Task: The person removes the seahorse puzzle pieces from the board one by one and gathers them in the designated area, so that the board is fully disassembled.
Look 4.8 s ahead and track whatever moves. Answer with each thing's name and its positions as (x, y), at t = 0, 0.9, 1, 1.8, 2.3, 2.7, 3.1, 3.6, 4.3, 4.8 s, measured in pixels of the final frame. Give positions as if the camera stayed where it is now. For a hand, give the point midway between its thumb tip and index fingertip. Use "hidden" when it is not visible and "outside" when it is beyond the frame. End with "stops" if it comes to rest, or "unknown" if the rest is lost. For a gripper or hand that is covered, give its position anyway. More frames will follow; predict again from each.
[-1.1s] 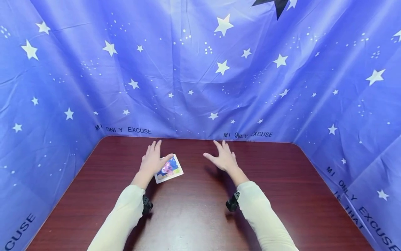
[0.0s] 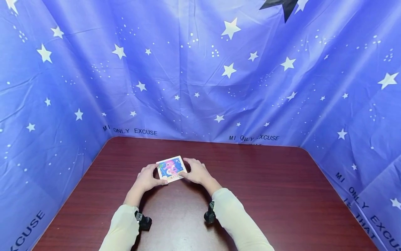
seahorse puzzle board: (171, 169) (177, 170) (179, 170) (197, 171) (207, 172) (214, 173) stops
left hand: (164, 174) (170, 176) (172, 176) (191, 176) (201, 176) (209, 178) (211, 177) (214, 178) (219, 181) (219, 181)
right hand: (184, 166) (185, 172) (188, 172) (206, 174) (217, 176) (224, 178) (226, 178) (226, 179) (226, 177) (227, 173)

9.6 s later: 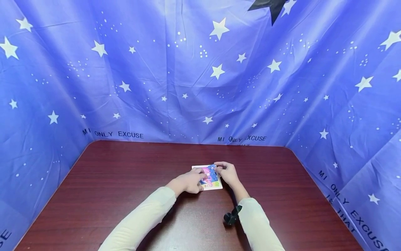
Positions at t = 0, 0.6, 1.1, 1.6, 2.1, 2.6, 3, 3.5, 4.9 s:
blue puzzle piece: (213, 169) (214, 168) (215, 168) (218, 167) (224, 167) (230, 167) (236, 167) (240, 167) (253, 167)
right hand: (217, 168) (219, 167) (220, 166) (223, 166) (230, 166) (236, 165) (241, 165) (246, 166) (260, 166)

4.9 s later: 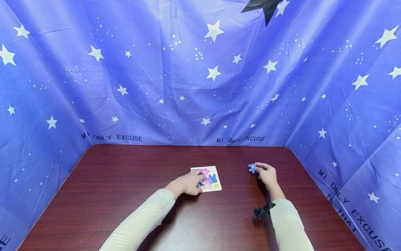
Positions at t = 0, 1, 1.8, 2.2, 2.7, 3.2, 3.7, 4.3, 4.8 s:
right hand: (259, 167) (258, 170) (257, 172) (257, 172) (257, 172) (255, 170) (245, 167) (230, 169) (219, 170)

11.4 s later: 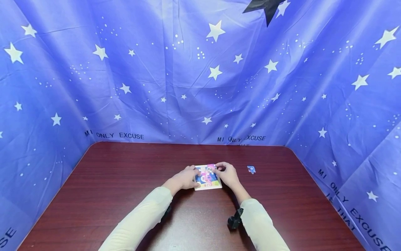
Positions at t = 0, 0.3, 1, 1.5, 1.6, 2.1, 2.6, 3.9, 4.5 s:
pink puzzle piece: (211, 167) (214, 166) (222, 167) (227, 167) (229, 167) (234, 167) (238, 167) stops
right hand: (217, 169) (221, 169) (230, 169) (235, 169) (236, 169) (242, 169) (246, 169) stops

